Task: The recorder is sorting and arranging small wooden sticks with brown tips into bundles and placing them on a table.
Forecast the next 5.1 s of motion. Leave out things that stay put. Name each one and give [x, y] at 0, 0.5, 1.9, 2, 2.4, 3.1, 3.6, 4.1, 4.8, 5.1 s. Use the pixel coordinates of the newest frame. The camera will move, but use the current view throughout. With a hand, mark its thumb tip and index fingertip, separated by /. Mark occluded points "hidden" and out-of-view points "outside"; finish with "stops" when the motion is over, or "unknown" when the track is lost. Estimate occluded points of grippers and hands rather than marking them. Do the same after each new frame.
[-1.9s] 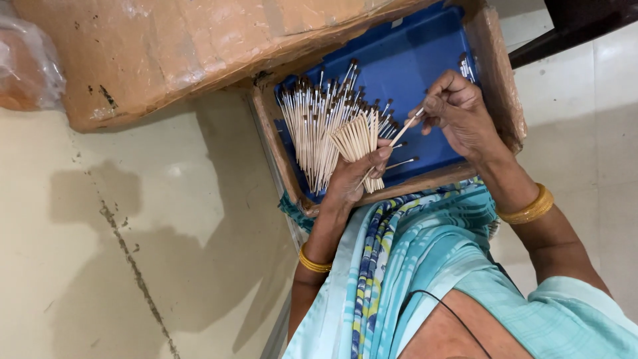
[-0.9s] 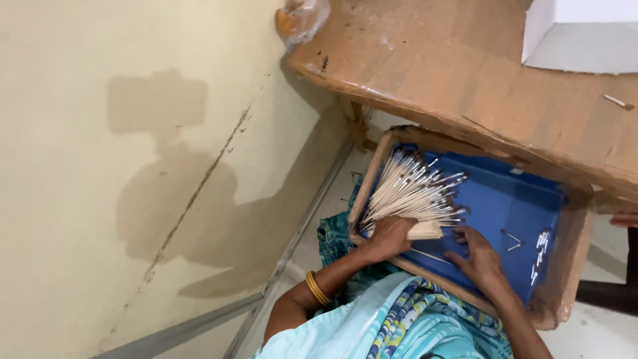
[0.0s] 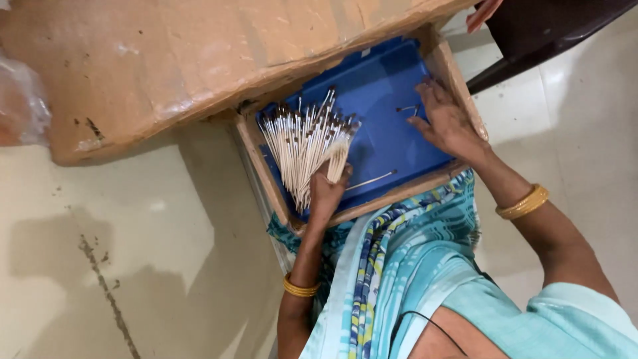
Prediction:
bundle of plain wooden sticks: [337, 163] [342, 159] [370, 166] [369, 167] [347, 161] [359, 171] [367, 178] [343, 165] [343, 167] [345, 175]
left hand: [349, 171]/[346, 164] [360, 161]/[359, 154] [379, 172]/[380, 163] [368, 171]/[368, 161] [362, 164]/[361, 159] [375, 171]/[381, 165] [364, 181]/[363, 167] [361, 167]/[358, 161] [365, 165]/[365, 161] [343, 180]/[343, 165]
right hand: [411, 121]/[414, 90] [425, 110]/[423, 92] [404, 133]/[403, 137] [408, 129]/[407, 131] [430, 98]/[431, 93] [411, 127]/[412, 128] [417, 116]/[422, 115] [428, 90]/[432, 83] [389, 128]/[389, 126] [391, 129]/[388, 126]

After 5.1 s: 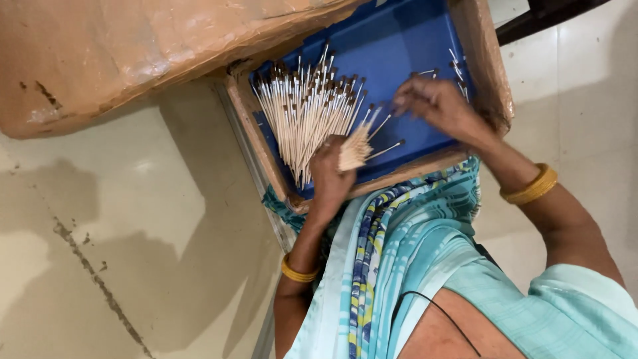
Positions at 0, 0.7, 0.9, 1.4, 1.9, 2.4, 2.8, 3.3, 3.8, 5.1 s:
bundle of plain wooden sticks: [354, 152] [348, 142] [354, 142] [355, 142] [342, 144] [325, 137] [329, 140] [342, 143] [362, 153] [353, 145]
left hand: [352, 157]/[352, 141] [368, 142]/[371, 137] [374, 142]/[375, 132] [378, 146]/[382, 136] [342, 147]/[342, 133] [343, 137]/[344, 132] [348, 140]/[345, 129] [360, 143]/[365, 134] [364, 154]/[363, 143] [374, 149]/[375, 148]
right hand: [403, 99]/[400, 97] [408, 89]/[408, 82] [410, 95]/[410, 92] [414, 96]/[415, 99] [420, 112]/[427, 105] [437, 86]/[422, 73] [421, 76]/[423, 67] [401, 85]/[400, 88] [397, 106]/[396, 110] [412, 108]/[415, 108]

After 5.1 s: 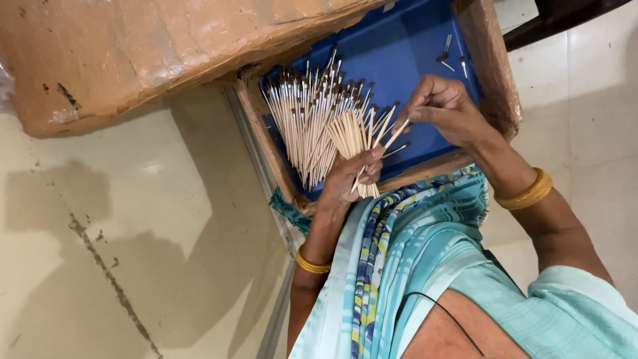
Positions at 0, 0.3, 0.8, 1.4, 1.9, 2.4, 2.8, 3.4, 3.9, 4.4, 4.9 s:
bundle of plain wooden sticks: [356, 148] [375, 153] [344, 142] [348, 145] [347, 148] [342, 147] [346, 140] [379, 152] [344, 147] [348, 147] [370, 158]
brush tip with metal ferrule: [448, 44] [448, 44] [448, 44] [448, 44] [448, 44] [448, 44] [448, 44] [448, 44] [416, 79] [389, 110] [384, 117]
left hand: [377, 150]/[378, 148] [373, 155]/[371, 138] [370, 144]/[369, 132] [377, 144]/[377, 136] [375, 148]/[375, 139] [361, 151]/[359, 146] [367, 147]/[368, 139] [381, 150]/[379, 135] [358, 154]/[361, 141] [367, 149]/[373, 139] [365, 157]/[365, 144]
right hand: [413, 107]/[415, 106] [401, 104]/[403, 108] [420, 83]/[421, 81] [410, 90]/[408, 91] [404, 102]/[410, 102] [453, 56]/[452, 43] [424, 64]/[424, 57] [398, 102]/[401, 105] [422, 68]/[421, 56] [402, 93]/[401, 95] [392, 103]/[394, 106]

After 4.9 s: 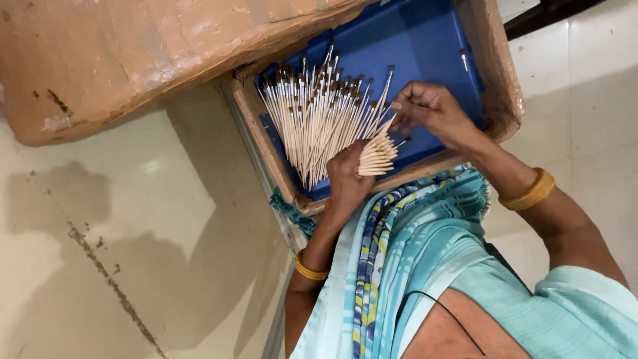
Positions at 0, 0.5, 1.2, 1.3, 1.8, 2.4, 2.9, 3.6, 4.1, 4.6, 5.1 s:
bundle of plain wooden sticks: [376, 157] [339, 142] [339, 149] [342, 146] [346, 157] [342, 156] [342, 156] [336, 161] [312, 163] [298, 163] [301, 156]
brush tip with metal ferrule: [464, 60] [453, 53] [418, 88] [413, 94] [384, 123] [380, 139] [380, 121] hidden hidden hidden hidden
left hand: [371, 155]/[370, 142] [355, 146]/[358, 138] [362, 148]/[359, 136] [365, 147]/[362, 137] [367, 158]/[369, 153] [368, 159]/[364, 157] [364, 152]/[366, 145] [332, 174]/[324, 158] [319, 173]/[303, 149] [316, 161]/[315, 153] [321, 152]/[310, 138]
right hand: [400, 101]/[401, 104] [453, 75]/[449, 64] [442, 77]/[439, 67] [432, 75]/[431, 67] [395, 108]/[393, 112] [385, 124]/[385, 127] [384, 108]/[388, 107] outside outside outside [353, 22]/[357, 14]

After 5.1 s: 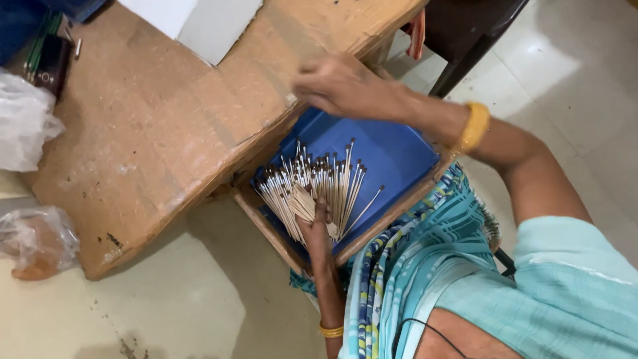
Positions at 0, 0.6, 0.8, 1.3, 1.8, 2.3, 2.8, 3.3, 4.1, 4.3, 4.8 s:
bundle of plain wooden sticks: [306, 206] [333, 207] [333, 210] [334, 212] [362, 204] [345, 208] [350, 201] [354, 203] [327, 205] [332, 210] [336, 113]
brush tip with metal ferrule: hidden [356, 151] [366, 159] [374, 168] [375, 163] [372, 166] [375, 149] [372, 161] hidden hidden hidden
left hand: [322, 198]/[311, 188] [353, 200]/[357, 187] [358, 201]/[364, 189] [362, 202]/[367, 191] [376, 192]/[370, 182] [381, 194]/[380, 181] [378, 187]/[378, 174] [382, 189]/[382, 178] [348, 190]/[352, 190] [348, 194]/[354, 189] [350, 214]/[330, 189]
right hand: [299, 97]/[300, 91] [363, 141]/[364, 144] [370, 144]/[371, 145] [376, 155]/[380, 155] [376, 155]/[380, 154] [375, 161]/[380, 157] [389, 130]/[382, 144] [373, 158]/[377, 155] [374, 145]/[368, 134] [372, 202]/[365, 187] [380, 111]/[382, 105]

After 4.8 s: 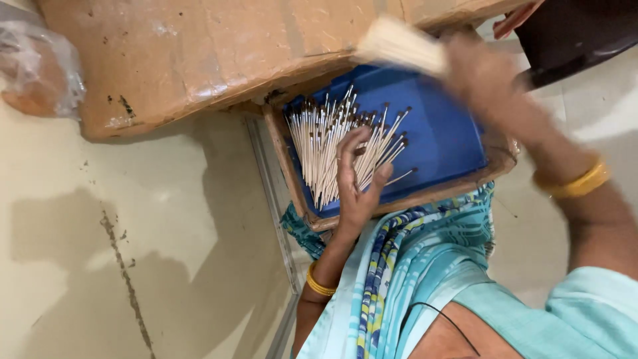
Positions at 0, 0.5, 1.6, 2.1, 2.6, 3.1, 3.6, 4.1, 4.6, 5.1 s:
bundle of plain wooden sticks: [407, 48] hidden outside stops
bunch of brown-tipped brushes: [334, 148] [334, 148] [345, 161] [340, 165] [355, 154] [356, 157] [350, 141] [336, 159] [314, 154] [129, 114]
left hand: [391, 170]/[373, 134] [441, 333]/[459, 324] [367, 154]/[320, 127] [359, 177]/[326, 138] [360, 168]/[334, 138] [363, 173]/[353, 158] [354, 161]/[343, 143] [339, 153]/[325, 134] [337, 168]/[335, 157] [217, 135]/[155, 111]
right hand: [447, 69]/[453, 64] outside [375, 161]/[354, 118] [366, 171]/[344, 131] [373, 165]/[365, 158] [357, 165]/[349, 161] [341, 171]/[339, 147] [332, 178]/[332, 133] [337, 194]/[332, 150] [384, 214]/[387, 200]

